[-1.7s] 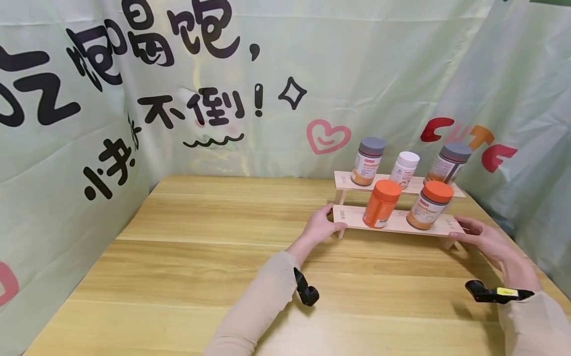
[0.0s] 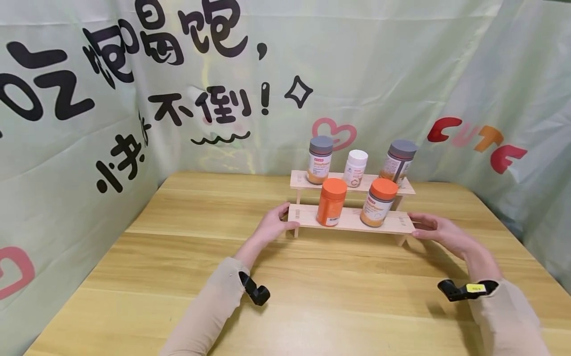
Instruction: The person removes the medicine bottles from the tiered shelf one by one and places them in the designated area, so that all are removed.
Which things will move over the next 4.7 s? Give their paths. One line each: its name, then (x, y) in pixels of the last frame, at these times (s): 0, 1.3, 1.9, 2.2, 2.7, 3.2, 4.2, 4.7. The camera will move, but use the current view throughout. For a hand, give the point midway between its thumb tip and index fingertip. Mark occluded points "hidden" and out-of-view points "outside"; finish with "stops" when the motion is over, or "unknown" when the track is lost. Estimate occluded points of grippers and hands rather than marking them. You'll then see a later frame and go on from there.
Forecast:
two-tier wooden shelf: (352, 204) (305, 201) (289, 199) stops
gray-capped bottle with dark-striped label: (398, 162) (346, 160) (330, 160) (328, 159) (328, 160) (328, 160) (328, 159) (333, 159)
small white bottle: (355, 168) (306, 165) (292, 164) stops
gray-capped bottle with white and orange label: (319, 160) (272, 158) (257, 156) stops
solid orange bottle: (331, 202) (282, 198) (265, 196) stops
orange-capped bottle with white label: (378, 203) (327, 198) (311, 196) stops
left hand: (299, 213) (254, 210) (241, 208) stops
right hand: (417, 224) (367, 219) (352, 218) (349, 218) (361, 195) (353, 163) (332, 160) (338, 158)

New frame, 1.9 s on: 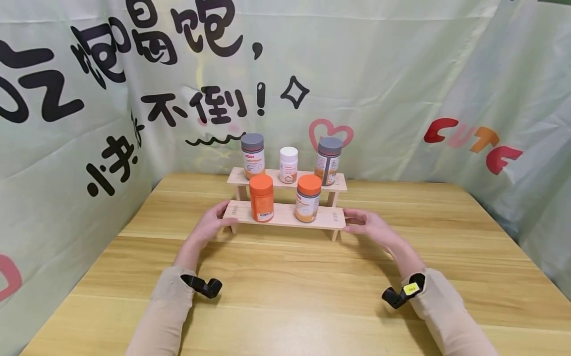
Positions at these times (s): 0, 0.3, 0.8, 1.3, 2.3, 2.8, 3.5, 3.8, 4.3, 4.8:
gray-capped bottle with dark-striped label: (327, 161) (324, 160) (325, 161) (325, 161) (325, 160) (330, 160) (376, 166) (377, 181) (372, 196) (370, 197)
right hand: (349, 220) (346, 219) (358, 196) (350, 164) (329, 161) (335, 159) (380, 165) (384, 179) (379, 194) (377, 196)

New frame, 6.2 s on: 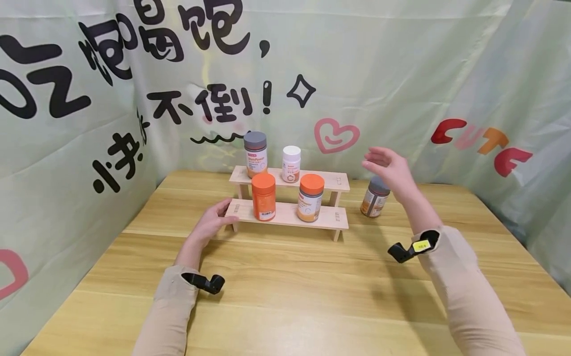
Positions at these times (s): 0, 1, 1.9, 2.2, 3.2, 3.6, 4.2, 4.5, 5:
small white bottle: (291, 164) (291, 164) (290, 166) (299, 163) (363, 155) (397, 162) (420, 179) (417, 190) (409, 203)
right hand: (373, 155) (305, 152) (294, 156) (303, 154) (373, 144) (405, 152) (429, 169) (425, 181) (418, 194)

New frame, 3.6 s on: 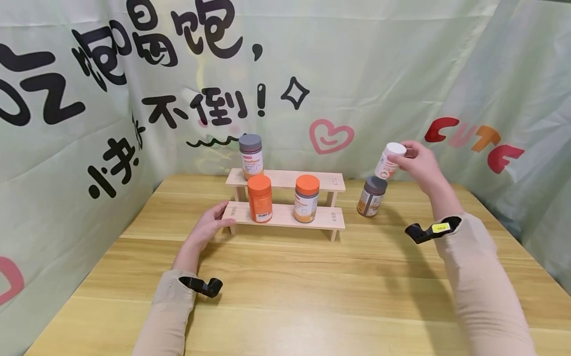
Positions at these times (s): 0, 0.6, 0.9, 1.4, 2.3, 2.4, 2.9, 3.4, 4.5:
small white bottle: (390, 161) (413, 178) (411, 189) (404, 201) stops
right hand: (398, 151) (422, 168) (419, 179) (413, 192) (409, 194) (410, 194) (419, 183) (404, 160) (318, 140)

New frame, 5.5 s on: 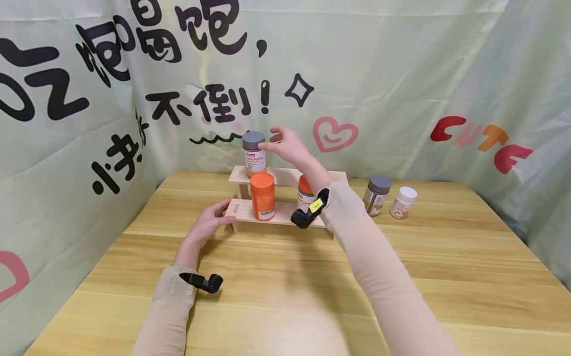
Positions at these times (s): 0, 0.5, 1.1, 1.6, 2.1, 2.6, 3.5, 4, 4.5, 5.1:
gray-capped bottle with white and orange label: (254, 154) (255, 155) (255, 155) (264, 155) (285, 148) (309, 143) (366, 144) (396, 151) (429, 160) (448, 180)
right hand: (268, 137) (259, 138) (259, 140) (268, 140) (291, 132) (317, 127) (379, 127) (411, 134) (446, 144) (465, 165)

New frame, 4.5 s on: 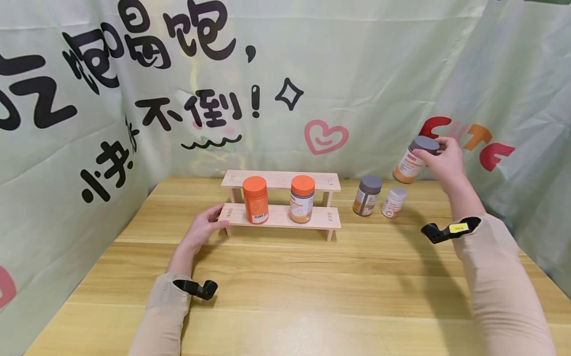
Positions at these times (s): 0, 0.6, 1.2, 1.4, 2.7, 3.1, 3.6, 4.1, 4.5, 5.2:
gray-capped bottle with white and orange label: (416, 160) (434, 179) (429, 194) (429, 199) stops
right hand: (432, 144) (451, 164) (446, 181) (446, 186) (442, 189) (448, 183) (435, 168) (391, 167) (357, 175) (326, 185)

